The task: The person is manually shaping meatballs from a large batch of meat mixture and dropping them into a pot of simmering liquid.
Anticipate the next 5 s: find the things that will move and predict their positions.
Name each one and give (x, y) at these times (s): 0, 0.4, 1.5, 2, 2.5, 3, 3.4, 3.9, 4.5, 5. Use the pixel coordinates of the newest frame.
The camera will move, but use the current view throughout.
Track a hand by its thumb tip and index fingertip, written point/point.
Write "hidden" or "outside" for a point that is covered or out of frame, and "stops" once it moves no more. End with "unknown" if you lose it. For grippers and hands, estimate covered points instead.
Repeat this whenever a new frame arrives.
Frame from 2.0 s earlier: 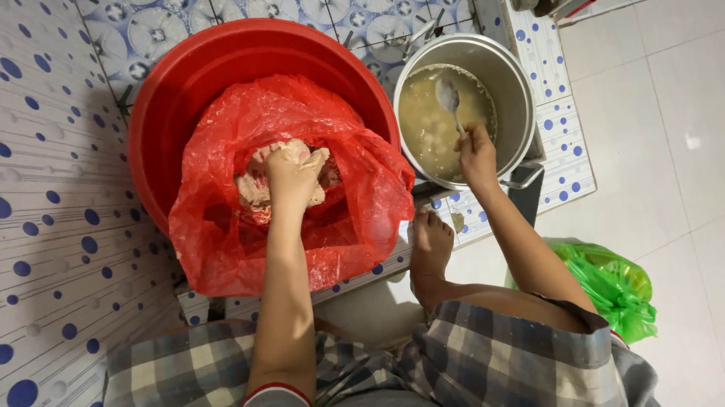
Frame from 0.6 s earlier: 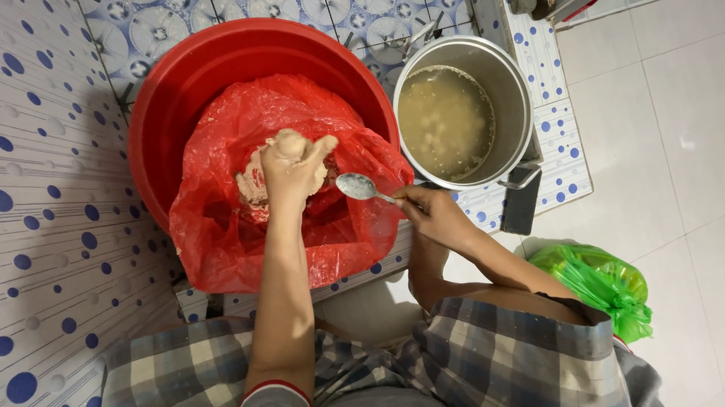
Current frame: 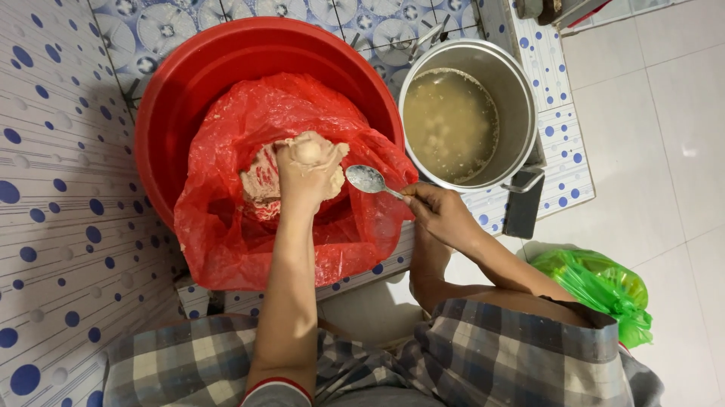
metal spoon: (379, 185) (379, 184) (379, 184) (387, 173) (366, 140) (360, 166) (426, 129) (447, 116) (371, 188) (377, 186)
handful of meat paste: (316, 156) (312, 155) (312, 155) (317, 152) (336, 169) (326, 172) (316, 157) (314, 159) (332, 157) (328, 146)
meatball: hidden hidden hidden hidden (326, 152) (340, 161) (416, 120) hidden hidden hidden
left hand: (338, 149)/(325, 152) (315, 140)/(315, 158) (340, 152)/(335, 147) (346, 144)/(336, 144) (365, 159)/(349, 166) (333, 164)/(337, 166) (335, 158)/(328, 161) (337, 151)/(325, 161) (348, 142)/(337, 130) (358, 145)/(346, 144)
right hand: (408, 203)/(401, 200) (408, 201)/(401, 200) (408, 202)/(402, 201) (417, 192)/(409, 187) (402, 169)/(393, 159) (390, 185)/(380, 180) (442, 150)/(438, 147) (459, 140)/(452, 132) (397, 199)/(391, 196) (405, 204)/(401, 198)

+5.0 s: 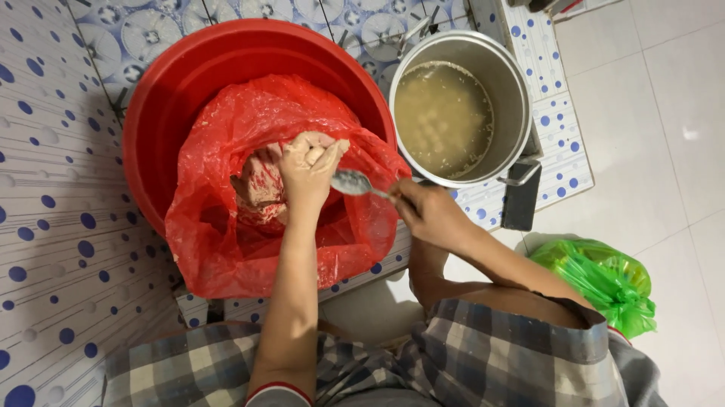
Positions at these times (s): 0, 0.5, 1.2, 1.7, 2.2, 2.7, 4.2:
metal spoon: (366, 188) (371, 199) (372, 199) (371, 200) (370, 200) (371, 199) (359, 172)
handful of meat paste: (313, 150) (308, 154) (307, 160) (311, 154) (309, 158) (309, 162) (321, 174)
left hand: (343, 147)/(331, 147) (318, 140)/(314, 151) (338, 147)/(324, 160) (340, 150)/(324, 141) (319, 137)/(323, 151) (333, 154)/(322, 161) (332, 164)/(333, 166)
right hand: (395, 204)/(391, 198) (401, 212)/(394, 206) (400, 210)/(393, 207) (400, 212)/(392, 207) (399, 211)/(393, 207) (399, 211)/(391, 207) (387, 188)/(378, 187)

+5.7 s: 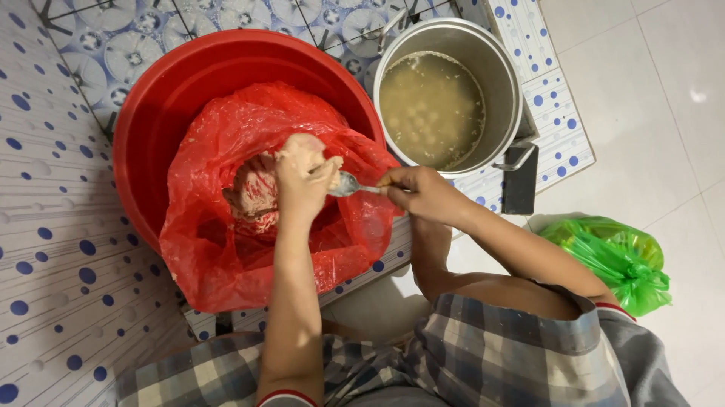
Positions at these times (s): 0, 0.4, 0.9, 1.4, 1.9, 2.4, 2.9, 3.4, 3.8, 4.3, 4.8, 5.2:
metal spoon: (356, 187) (356, 182) (348, 218) (359, 191) (361, 190) (359, 190) (359, 190) (360, 190) (360, 191) (360, 191) (362, 147) (331, 154)
handful of meat paste: (308, 158) (304, 161) (266, 168) (271, 163) (273, 161) (285, 155) (283, 159) (286, 164) (284, 162) (288, 165) (296, 159) (314, 178)
left hand: (340, 158)/(322, 145) (322, 144)/(325, 143) (288, 151)/(276, 160) (293, 145)/(293, 146) (322, 148)/(297, 169) (316, 149)/(302, 137) (306, 148)/(305, 162) (314, 157)/(304, 168) (303, 146)/(306, 170) (319, 152)/(306, 169) (337, 162)/(318, 149) (336, 158)/(328, 171)
right hand: (388, 193)/(379, 195) (388, 193)/(382, 190) (384, 225)/(379, 225) (392, 205)/(384, 205) (392, 204)/(384, 205) (391, 205)/(383, 207) (392, 203)/(384, 207) (392, 204)/(385, 207) (392, 204)/(384, 207) (393, 203)/(385, 206) (394, 172)/(388, 164) (368, 174)/(361, 167)

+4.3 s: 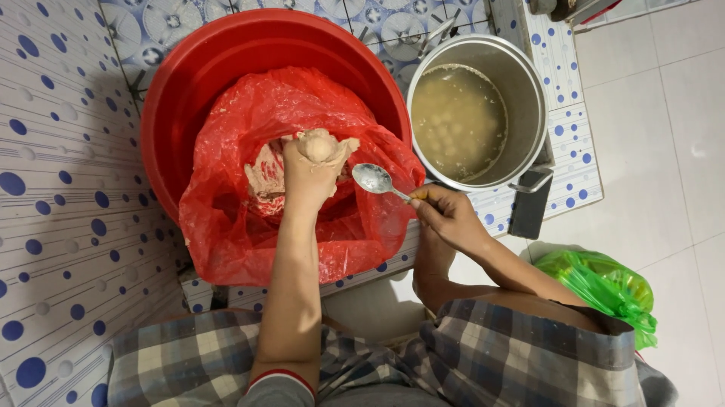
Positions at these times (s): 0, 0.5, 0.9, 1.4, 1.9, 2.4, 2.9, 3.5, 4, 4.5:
metal spoon: (386, 185) (401, 141) (373, 143) (378, 166) (453, 129) (448, 112) (373, 185) (385, 187) (381, 191) (389, 177)
handful of meat paste: (321, 149) (332, 144) (344, 166) (339, 165) (321, 149) (324, 147) (335, 148) (324, 147) (296, 145) (289, 137)
meatball: hidden hidden (340, 151) (357, 158) (441, 122) hidden hidden hidden hidden hidden
left hand: (353, 141)/(338, 156) (372, 153)/(356, 137) (368, 150)/(358, 160) (352, 156)/(351, 158) (345, 152)/(335, 155) (353, 136)/(328, 157) (344, 130)/(347, 128) (309, 120)/(325, 137) (321, 135)/(310, 144) (311, 118)/(302, 119)
right hand: (417, 203)/(409, 205) (428, 171)/(424, 162) (406, 168)/(401, 161) (406, 183)/(398, 185) (464, 148)/(463, 144) (468, 139)/(460, 131) (407, 193)/(398, 196) (417, 201)/(409, 196) (414, 205)/(405, 204) (420, 196)/(411, 198)

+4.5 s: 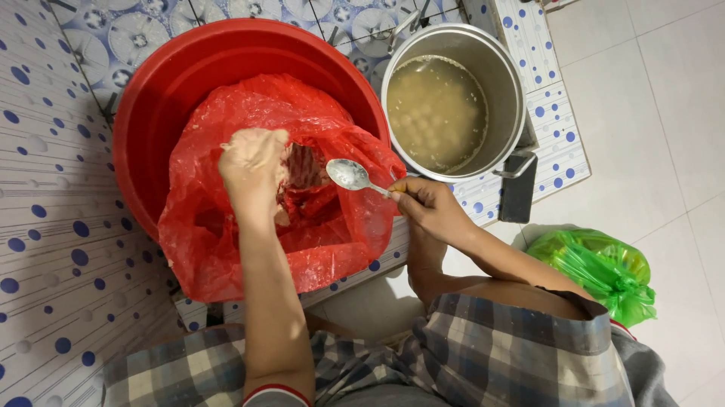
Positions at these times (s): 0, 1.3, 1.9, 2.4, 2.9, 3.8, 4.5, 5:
metal spoon: (364, 182) (364, 181) (365, 179) (370, 169) (356, 140) (402, 133) (428, 113) (374, 143)
handful of meat paste: (258, 153) (287, 151) (289, 157) (297, 151) (314, 167) (302, 163) (305, 167) (315, 173)
meatball: hidden hidden hidden hidden (308, 158) (387, 126) hidden hidden
left hand: (277, 132)/(269, 134) (331, 150)/(308, 160) (318, 158)/(305, 159) (333, 149)/(320, 140) (342, 160)/(330, 169) (322, 163)/(317, 166) (333, 160)/(316, 171) (342, 171)/(315, 177)
right hand: (396, 197)/(388, 200) (396, 194)/(387, 197) (397, 193)/(387, 196) (401, 188)/(392, 188) (389, 167)/(381, 159) (427, 153)/(420, 151) (448, 138)/(438, 127) (405, 166)/(392, 157)

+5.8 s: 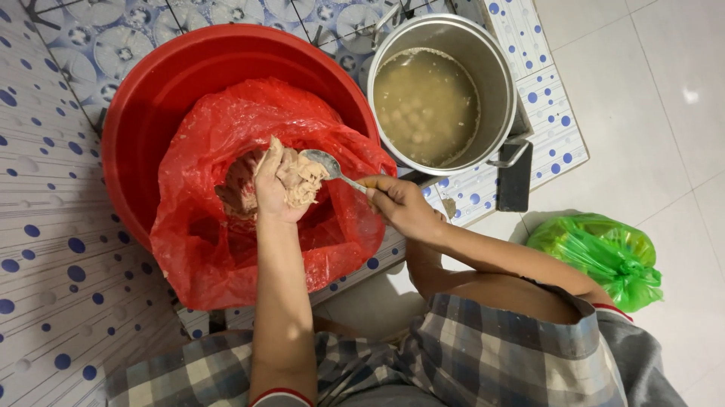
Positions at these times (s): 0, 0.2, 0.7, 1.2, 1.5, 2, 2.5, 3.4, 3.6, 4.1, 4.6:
metal spoon: (336, 173) (336, 171) (312, 182) (330, 164) (320, 185) (320, 191) (341, 195) (328, 189) (323, 209) (309, 190) (361, 118)
handful of meat paste: (299, 176) (300, 176) (289, 172) (286, 180) (264, 173) (268, 180) (282, 165) (254, 184) (259, 170) (288, 161) (252, 161)
left hand: (266, 141)/(277, 173) (264, 140)/(279, 170) (249, 145)/(284, 152) (261, 132)/(270, 177) (223, 134)/(240, 178) (227, 149)/(243, 178) (249, 149)/(267, 163) (232, 147)/(234, 165) (245, 146)/(253, 153) (261, 138)/(280, 139) (229, 139)/(236, 144)
right hand: (372, 190)/(358, 186) (369, 193)/(355, 184) (358, 205)/(344, 192) (386, 185)/(358, 170) (358, 197)/(344, 194) (360, 209)/(345, 197) (385, 211)/(364, 199) (388, 203)/(365, 198) (382, 213)/(361, 208) (365, 195)/(341, 186) (406, 156)/(394, 145)

